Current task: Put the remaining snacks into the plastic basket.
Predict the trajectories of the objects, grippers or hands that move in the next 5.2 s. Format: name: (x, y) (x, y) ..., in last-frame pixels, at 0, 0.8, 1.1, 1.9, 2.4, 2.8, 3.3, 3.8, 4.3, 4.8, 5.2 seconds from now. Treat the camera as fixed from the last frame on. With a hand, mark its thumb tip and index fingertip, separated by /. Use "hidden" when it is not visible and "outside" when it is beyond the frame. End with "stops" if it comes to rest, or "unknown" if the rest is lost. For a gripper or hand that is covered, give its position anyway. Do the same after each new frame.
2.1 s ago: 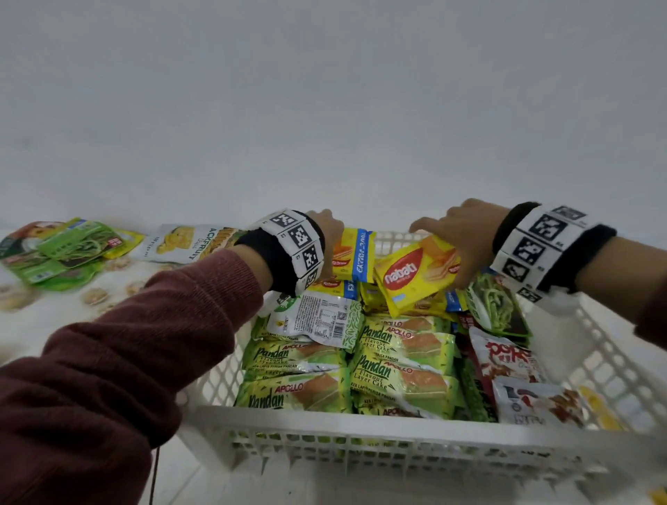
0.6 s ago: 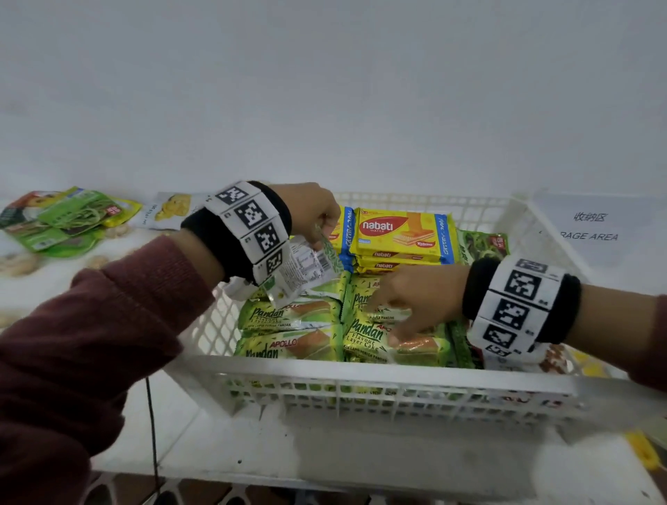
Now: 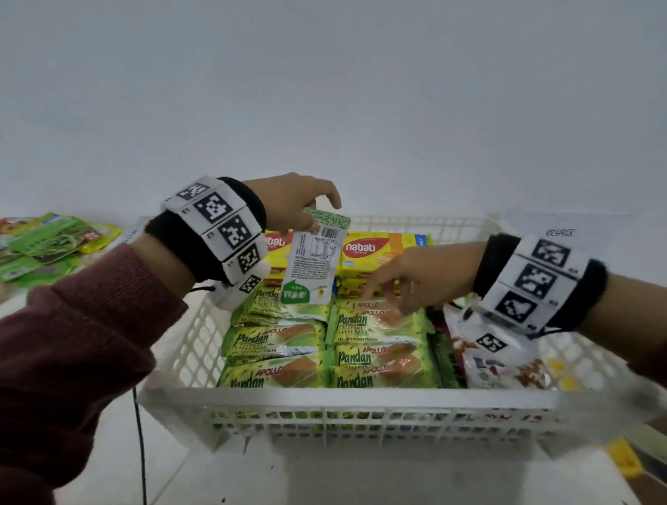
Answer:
small green and white snack pouch: (315, 257) (496, 260) (486, 303) (481, 272) (481, 276) (472, 285) (472, 285) hidden hidden hidden hidden
left hand: (322, 221)/(337, 206) (515, 253)/(507, 239) (493, 310)/(485, 293) (497, 289)/(471, 256) (497, 277)/(467, 259) (496, 243)/(479, 223) (240, 240)/(237, 207) outside outside outside outside
right hand: (391, 306)/(357, 297) (535, 279)/(559, 299) (536, 278)/(558, 302) (536, 278)/(552, 304) (539, 277)/(574, 302) (546, 269)/(556, 259) (248, 245)/(236, 217) outside outside outside outside/(6, 239)

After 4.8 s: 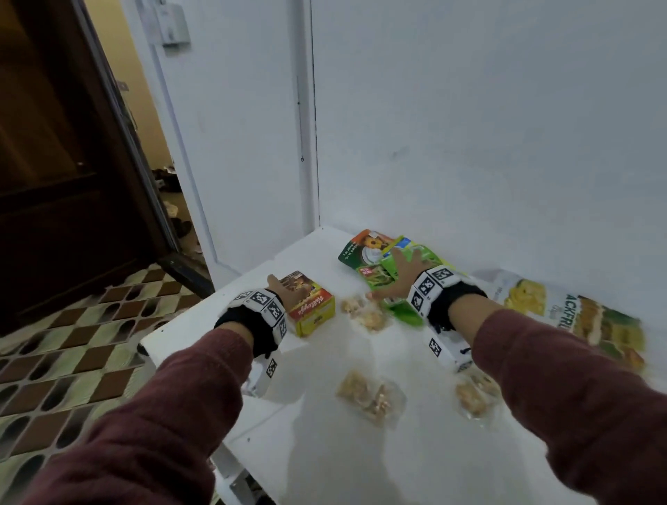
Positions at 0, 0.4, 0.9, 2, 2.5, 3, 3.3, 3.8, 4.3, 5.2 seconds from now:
Kellogg's Coco Pops box: (305, 301) (315, 296) (330, 285) (374, 287) (359, 241) (370, 178) (434, 194) outside hidden outside
clear and green corn snack pouch: (404, 308) (404, 308) (404, 308) (411, 310) (396, 260) (413, 188) (495, 219) outside hidden hidden
green vegetable snack pouch: (417, 261) (408, 264) (431, 261) (430, 270) (458, 223) (596, 187) outside hidden hidden hidden
green vegetable snack pouch: hidden hidden hidden (447, 297) (470, 258) (586, 244) outside hidden hidden hidden
yellow Nabati wafer pack: (401, 246) (401, 246) (401, 246) (408, 249) (441, 196) hidden hidden hidden hidden hidden
left hand: (308, 290)/(265, 280) (313, 299)/(302, 291) (327, 285)/(330, 278) (380, 270)/(381, 276) (364, 228)/(366, 232) (369, 158)/(378, 160) (439, 170)/(445, 173) outside unknown
right hand: (373, 296)/(396, 245) (378, 281)/(385, 261) (435, 257)/(430, 248) (433, 257)/(441, 264) (462, 219)/(465, 222) (600, 194)/(607, 191) outside unknown

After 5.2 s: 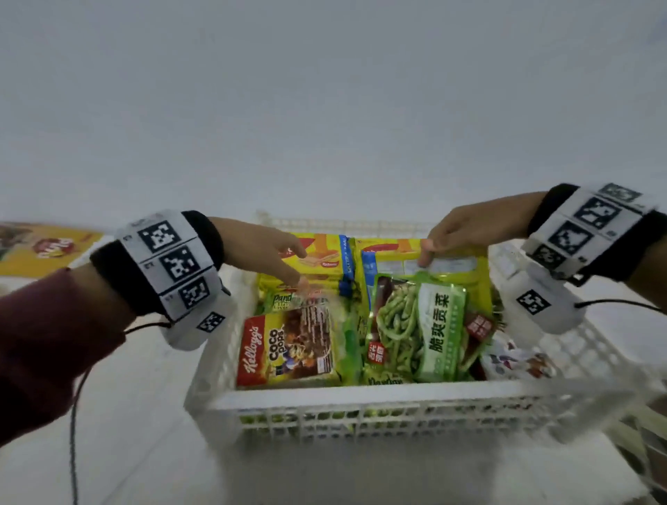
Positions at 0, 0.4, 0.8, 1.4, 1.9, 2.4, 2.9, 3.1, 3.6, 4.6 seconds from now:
green vegetable snack pouch: (415, 328) (415, 328) (415, 328) (415, 328) (415, 328) (415, 328) (418, 339) (419, 342) (421, 344) (529, 327)
yellow Nabati wafer pack: (432, 273) (450, 196) (490, 263) (461, 266) (470, 296) (486, 283) stops
left hand: (306, 281)/(308, 254) (326, 228)/(322, 216) (409, 242)/(400, 231) (359, 317)/(361, 302) (328, 336)/(349, 312) (360, 316)/(357, 304) (430, 331)/(424, 297) (418, 327)/(427, 294) (404, 348)/(405, 319) (511, 313)/(509, 296)
right hand: (421, 253)/(426, 274) (475, 189)/(456, 181) (504, 253)/(508, 251) (464, 299)/(468, 276) (450, 296)/(461, 265) (417, 334)/(386, 300) (543, 288)/(541, 249) (529, 297)/(531, 254) (533, 290)/(524, 256) (532, 285)/(526, 253)

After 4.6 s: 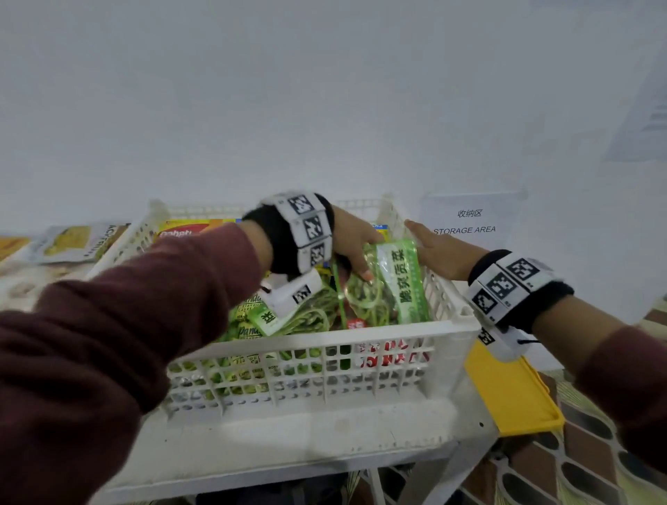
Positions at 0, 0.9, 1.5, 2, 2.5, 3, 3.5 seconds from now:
Kellogg's Coco Pops box: (150, 327) (150, 327) (144, 326) (140, 231) (197, 206) (205, 218) (162, 207)
clear and green corn snack pouch: (199, 314) (199, 314) (211, 316) (225, 227) (326, 209) (321, 205) (233, 291)
green vegetable snack pouch: (384, 285) (374, 308) stops
left hand: (370, 274)/(380, 261) (183, 277)/(202, 253) (154, 323)/(194, 285) (150, 220)/(161, 213) (201, 190)/(201, 171) (219, 190)/(225, 194) (180, 177)/(173, 191)
right hand: (406, 248)/(408, 220) (301, 251)/(287, 226) (212, 302)/(210, 278) (254, 208)/(243, 185) (347, 180)/(338, 175) (344, 174)/(328, 174) (274, 270)/(269, 258)

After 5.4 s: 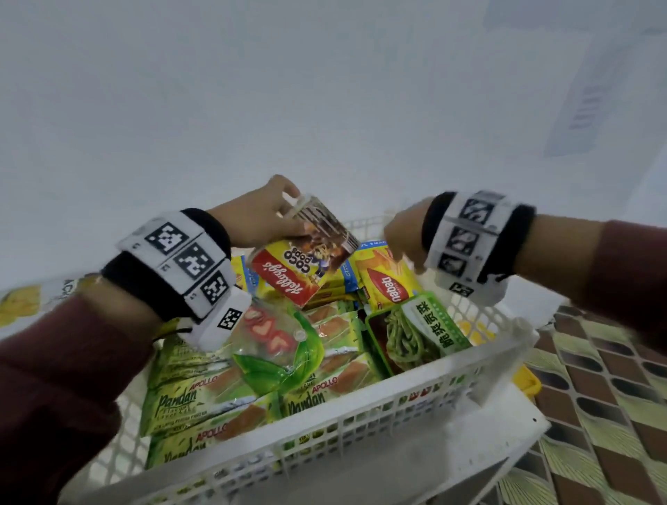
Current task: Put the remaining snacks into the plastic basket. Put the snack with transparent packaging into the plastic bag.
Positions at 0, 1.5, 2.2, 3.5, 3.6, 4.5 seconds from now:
Kellogg's Coco Pops box: (303, 251) (385, 244) stops
clear and green corn snack pouch: (273, 344) (278, 352) (420, 320) (429, 316) (427, 314) (407, 351)
left hand: (313, 224)/(301, 194) (276, 339)/(296, 308) (435, 297)/(445, 288) (423, 328)/(399, 297) (425, 326)/(400, 296) (228, 276)/(220, 243)
right hand: (412, 259)/(406, 248) (444, 273)/(471, 272) (444, 271)/(471, 283) (448, 259)/(459, 264) (448, 258)/(460, 263) (293, 281)/(314, 245)

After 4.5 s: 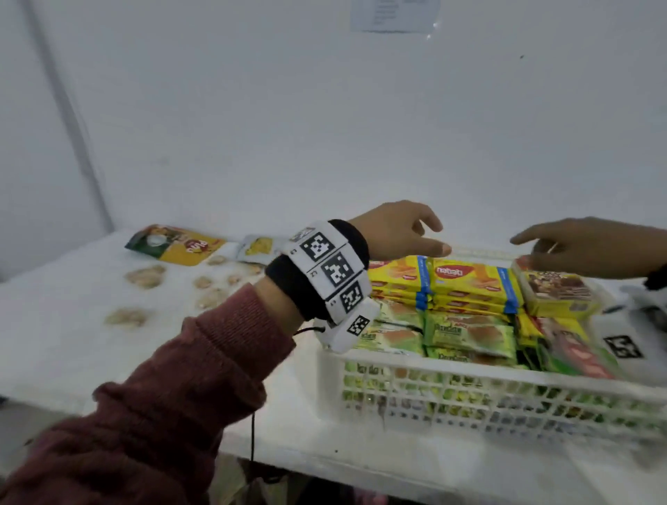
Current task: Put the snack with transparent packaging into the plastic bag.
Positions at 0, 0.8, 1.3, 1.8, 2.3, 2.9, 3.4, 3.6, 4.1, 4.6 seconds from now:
clear-wrapped pair of cookies: (128, 318) (128, 318) (128, 318) (141, 316) (150, 329) (147, 323) stops
small bunch of clear-wrapped cookies: (146, 276) (146, 276) (146, 276) (152, 276) (175, 307) (172, 294) stops
large bunch of clear-wrapped cookies: (219, 283) (219, 283) (219, 283) (229, 303) (233, 309) (255, 303) (248, 297) (251, 294) (240, 298) (218, 292)
left hand: (449, 245)/(440, 228) (127, 360)/(124, 314) (116, 333)/(134, 275) (127, 321)/(157, 267) (154, 317)/(197, 283) (171, 288)/(180, 255) (209, 278)/(214, 259) (227, 279)/(233, 258) (227, 281)/(241, 273) (127, 317)/(188, 271)
right hand: (496, 261)/(502, 252) (169, 332)/(191, 298) (176, 284)/(197, 254) (172, 288)/(194, 267) (199, 299)/(200, 287) (271, 276)/(292, 273) (276, 254)/(293, 255) (254, 257)/(286, 272) (239, 280)/(250, 271) (204, 301)/(251, 265)

